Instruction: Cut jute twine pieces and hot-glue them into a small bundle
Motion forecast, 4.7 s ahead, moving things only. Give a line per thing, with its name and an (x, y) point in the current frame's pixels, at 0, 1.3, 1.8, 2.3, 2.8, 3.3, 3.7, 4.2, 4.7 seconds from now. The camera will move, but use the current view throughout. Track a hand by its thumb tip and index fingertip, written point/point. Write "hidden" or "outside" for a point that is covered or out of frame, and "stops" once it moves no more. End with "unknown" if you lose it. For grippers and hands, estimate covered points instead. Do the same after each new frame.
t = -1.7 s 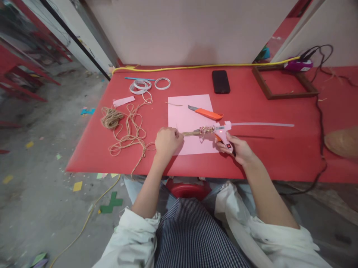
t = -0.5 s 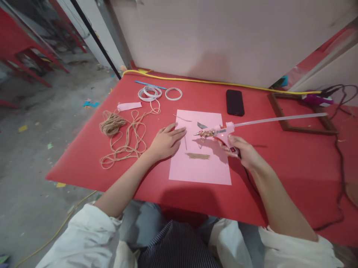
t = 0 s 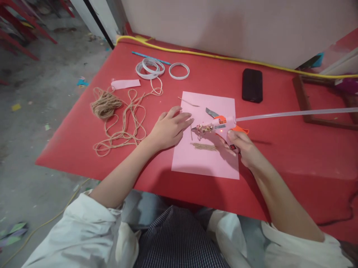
left hand: (182, 129)/(195, 121) (185, 133)/(195, 122) (190, 137)/(195, 121) (192, 139)/(195, 121) stops

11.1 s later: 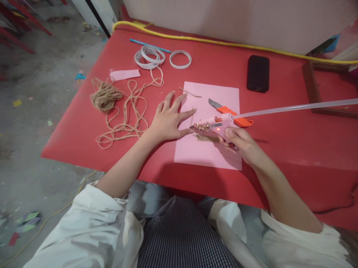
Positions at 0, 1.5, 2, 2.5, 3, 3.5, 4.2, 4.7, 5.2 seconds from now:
pink hot glue gun: (220, 125) (246, 106) (240, 97) (231, 98) (226, 102) (225, 102) (225, 102) (220, 104) (219, 105)
left hand: (196, 132)/(195, 111) (187, 123)/(191, 105) (175, 116)/(187, 101) (176, 118)/(191, 109) (176, 119)/(190, 112) (176, 117)/(191, 109) (177, 120)/(192, 115) stops
right hand: (223, 128)/(225, 144) (246, 114)/(243, 113) (233, 108)/(241, 104) (233, 110)/(236, 102) (229, 114)/(231, 103) (228, 114)/(230, 105) (226, 114)/(230, 105) (221, 115)/(226, 107) (221, 116)/(226, 106)

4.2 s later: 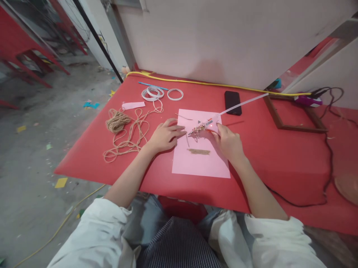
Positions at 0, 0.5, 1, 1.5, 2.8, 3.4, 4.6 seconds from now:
pink hot glue gun: (211, 123) (207, 125) (207, 125) (206, 127) (212, 140) (212, 141) (220, 140)
left hand: (175, 138)/(187, 134) (175, 138)/(187, 135) (176, 138)/(187, 135) (175, 138)/(187, 135) (177, 137)/(186, 128) (180, 141)/(183, 124) (180, 141)/(184, 124)
right hand: (212, 132)/(215, 125) (209, 133)/(213, 126) (209, 134)/(213, 126) (209, 134)/(212, 126) (215, 147)/(218, 136) (216, 146)/(217, 137) (220, 145)/(224, 137)

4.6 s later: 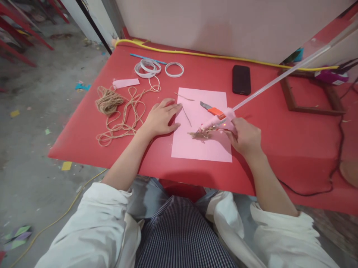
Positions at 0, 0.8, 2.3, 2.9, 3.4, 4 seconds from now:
pink hot glue gun: (224, 122) (269, 109) (270, 118) stops
short jute twine piece: (187, 117) (189, 125) (190, 136) stops
left hand: (178, 124)/(183, 105) (177, 124)/(188, 117) (173, 139)/(190, 130) (174, 136)/(189, 127) (174, 137)/(187, 127) (174, 141)/(189, 134)
right hand: (223, 128)/(227, 119) (263, 114)/(270, 114) (201, 145)/(196, 140) (197, 145)/(190, 139) (196, 146)/(192, 140) (194, 149)/(192, 141)

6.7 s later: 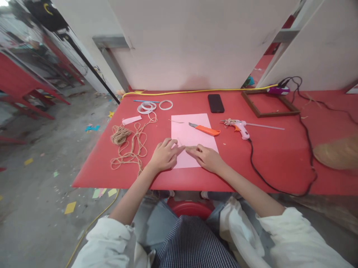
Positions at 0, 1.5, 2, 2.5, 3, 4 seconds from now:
right hand: (195, 155)/(187, 151) (193, 155)/(186, 152) (203, 145)/(195, 143) (202, 146)/(196, 143) (205, 143)/(200, 141) (206, 144)/(201, 139)

